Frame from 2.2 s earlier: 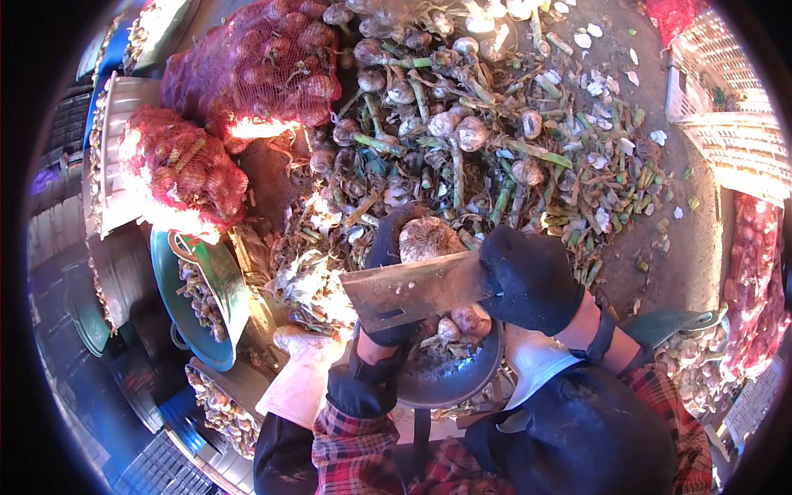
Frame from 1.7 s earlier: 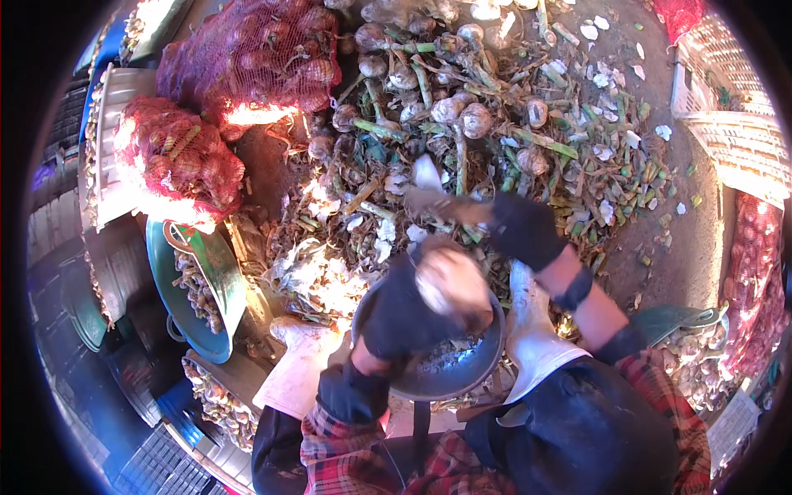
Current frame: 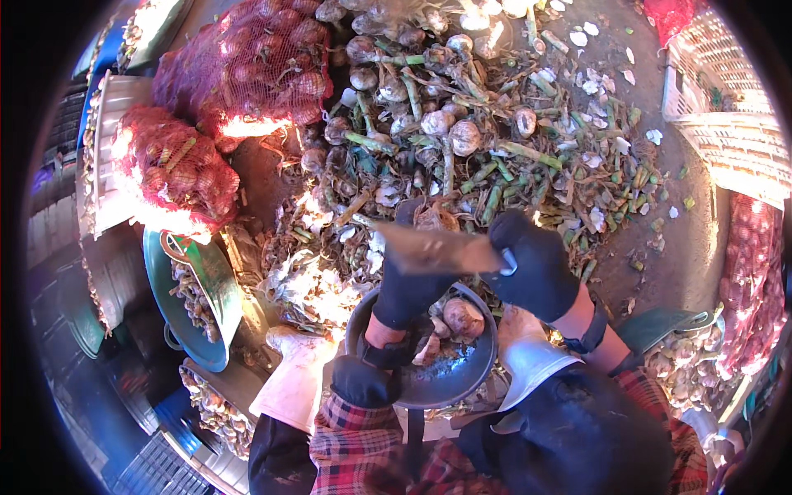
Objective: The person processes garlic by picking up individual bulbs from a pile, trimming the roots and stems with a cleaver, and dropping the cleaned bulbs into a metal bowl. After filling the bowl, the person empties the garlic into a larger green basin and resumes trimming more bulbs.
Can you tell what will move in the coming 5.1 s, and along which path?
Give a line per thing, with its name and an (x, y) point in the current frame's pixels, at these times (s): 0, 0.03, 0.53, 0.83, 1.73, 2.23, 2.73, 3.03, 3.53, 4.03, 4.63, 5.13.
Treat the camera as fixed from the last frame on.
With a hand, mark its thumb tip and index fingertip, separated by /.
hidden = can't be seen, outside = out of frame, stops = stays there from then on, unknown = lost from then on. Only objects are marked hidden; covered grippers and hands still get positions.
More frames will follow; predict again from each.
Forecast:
metal cleaver: (436, 250) (426, 263) (440, 259) (480, 187) (512, 188) (493, 239) (424, 302) (460, 202) (425, 202) (493, 136) (469, 186) (417, 280)
garlic bulb: (436, 223) (433, 227) (435, 254) (345, 236) hidden hidden hidden hidden hidden hidden hidden hidden
garlic bulb: hidden hidden hidden hidden (501, 237) (435, 235) (431, 251) (447, 290) (363, 247) (445, 358) hidden hidden
garlic bulb: (464, 137) (464, 137) (464, 137) (464, 137) (464, 137) (464, 137) (464, 137) (464, 137) (464, 137) (464, 137) (428, 192) (419, 222)
left hand: (459, 254)/(442, 216) (451, 260)/(437, 223) (464, 299)/(457, 273) (386, 241)/(357, 209) (452, 344)/(451, 297) (480, 277)/(441, 209) (450, 319)/(444, 267) (463, 325)/(449, 272) (376, 250)/(372, 232) (442, 325)/(433, 286) (441, 213)/(414, 170) (419, 298)/(409, 244)
right hand: (488, 261)/(501, 235) (485, 267)/(495, 243) (484, 246)/(489, 230) (494, 223)/(502, 221) (499, 248)/(514, 228) (494, 267)/(514, 242) (474, 274)/(483, 250) (492, 238)/(501, 225) (458, 252)/(466, 249) (520, 167)/(529, 154) (482, 234)/(495, 224) (477, 268)/(488, 239)

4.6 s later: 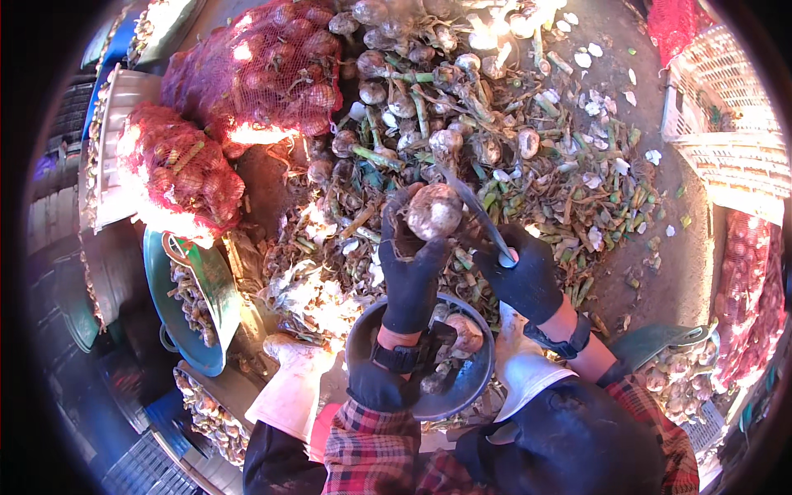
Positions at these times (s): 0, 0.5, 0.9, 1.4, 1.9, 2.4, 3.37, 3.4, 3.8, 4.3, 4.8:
metal cleaver: (470, 204) (418, 296) (474, 203) (504, 200) (472, 274) (466, 256) (452, 214) (453, 218) (402, 275) (434, 280) (479, 196)
garlic bulb: (434, 212) (424, 240) (456, 305) (336, 249) (419, 283) hidden hidden hidden hidden hidden hidden
garlic bulb: (445, 141) (445, 141) (445, 141) (445, 141) (445, 141) (414, 185) (367, 256) (372, 255) (400, 235) (425, 258) (420, 306)
left hand: (444, 231)/(418, 188) (420, 313)/(411, 260) (473, 320)/(458, 264) (346, 249)/(350, 225) (413, 306)/(417, 282) (413, 265)/(404, 243) (397, 250)/(378, 223) (404, 250)/(378, 221) (433, 266)/(393, 209) (451, 302)/(440, 280) (442, 317)/(428, 290)
right hand: (482, 252)/(495, 242) (477, 285)/(489, 257) (501, 233)/(511, 224) (483, 245)/(492, 246) (477, 237)/(488, 237) (447, 200)/(470, 173) (467, 261)/(470, 241) (471, 257)/(475, 240) (469, 280)/(479, 259) (467, 281)/(473, 252) (499, 230)/(504, 221)

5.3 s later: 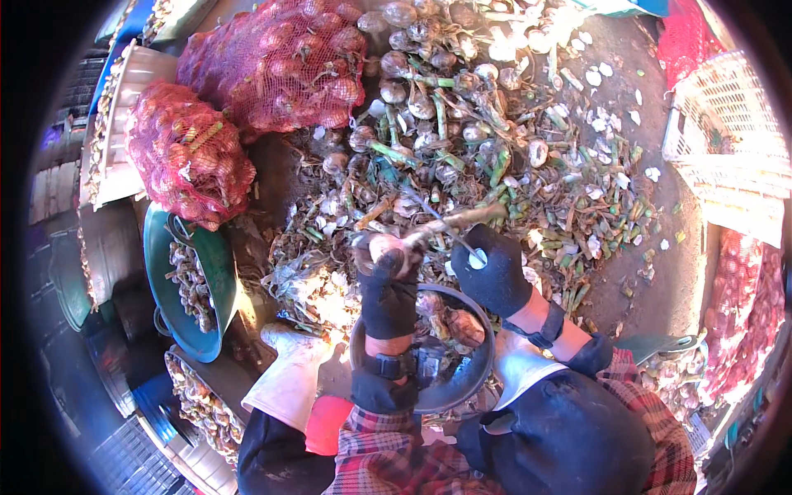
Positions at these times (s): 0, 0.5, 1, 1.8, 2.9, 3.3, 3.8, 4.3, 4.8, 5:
metal cleaver: (433, 215) (456, 241) (457, 228) (428, 268) (447, 211) (451, 256) (466, 265) (494, 238) (448, 253) (439, 242)
garlic bulb: (386, 251) (487, 322) (493, 313) hidden hidden hidden hidden (486, 285) (376, 338) (376, 338)
garlic bulb: (335, 165) (335, 165) (331, 147) (424, 233) (382, 245) (407, 292) (435, 299) stops
garlic bulb: hidden hidden hidden hidden hidden hidden hidden (347, 166) (322, 197) (339, 202)
left hand: (391, 255)/(384, 236) (351, 195)/(344, 197) (342, 155)/(325, 143) (441, 285)/(440, 249) (396, 251)/(396, 228) (397, 296)/(417, 271) (394, 293)/(386, 276) (376, 193)/(344, 177) (333, 198)/(321, 186) (346, 217)/(326, 179)
right hand: (461, 253)/(467, 250) (474, 271)/(481, 268) (471, 261)/(480, 256) (468, 262)/(478, 242) (470, 247)/(476, 249) (477, 276)/(485, 263) (499, 282)/(504, 266) (485, 305)/(495, 277) (468, 293)/(479, 281) (466, 276)/(482, 261)

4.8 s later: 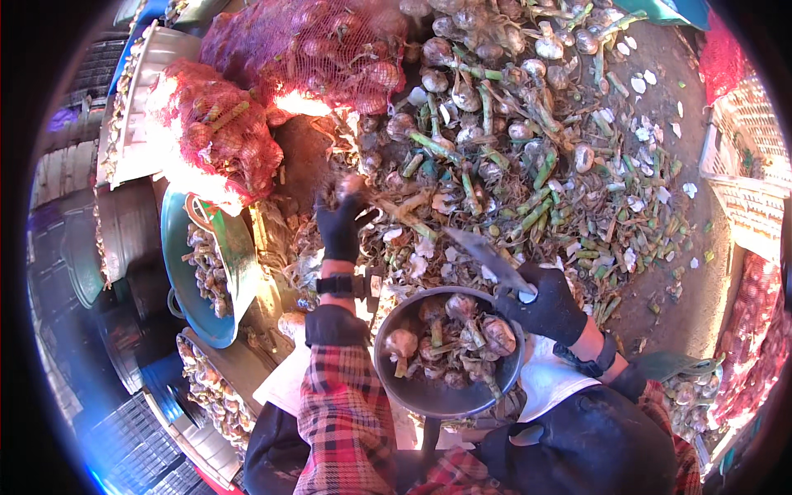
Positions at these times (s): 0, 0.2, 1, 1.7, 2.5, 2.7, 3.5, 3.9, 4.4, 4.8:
metal cleaver: (485, 257) (478, 247) (493, 216) (522, 222) (473, 284) (493, 274) (498, 244) (467, 282) (469, 291) (511, 230)
garlic bulb: (351, 188) (375, 197) (474, 290) (472, 288) (455, 327) (462, 337) stops
garlic bulb: (400, 126) (400, 126) (400, 126) (400, 126) (400, 126) (400, 126) (341, 214) (449, 243) (476, 257) (477, 265)
left hand: (364, 191)/(350, 177) (383, 214)/(362, 171) (503, 313)/(492, 266) (495, 313)/(483, 262) (433, 336)/(451, 300) (390, 262)/(389, 237) (340, 227)/(332, 199) (470, 277)/(439, 212) (486, 308)/(470, 247) (505, 296)/(487, 243)
right hand: (503, 301)/(515, 289) (505, 284)/(522, 270) (532, 249)/(544, 238) (541, 249)/(550, 243) (500, 293)/(508, 287) (503, 287)/(510, 284) (509, 275)/(515, 274) (513, 292)/(528, 270) (512, 281)/(521, 261) (537, 256)/(546, 249)

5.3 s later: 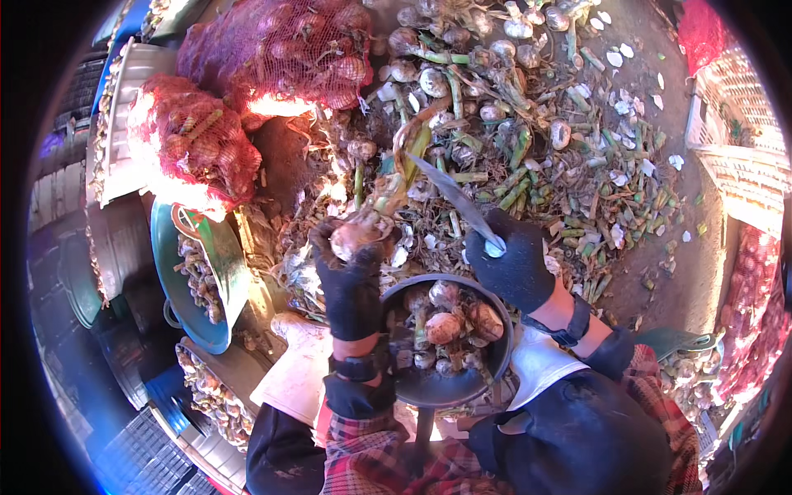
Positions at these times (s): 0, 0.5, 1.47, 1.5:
metal cleaver: (452, 194) (445, 279) (463, 264) (469, 262)
garlic bulb: (355, 240) (408, 295) (391, 343) (391, 343)
left hand: (372, 247)/(342, 217) (411, 291)/(426, 261) (371, 229)/(364, 216) (368, 197)/(352, 185)
right hand: (474, 233)/(483, 236) (466, 279)/(481, 258) (491, 284)/(500, 269) (489, 284)/(498, 270)

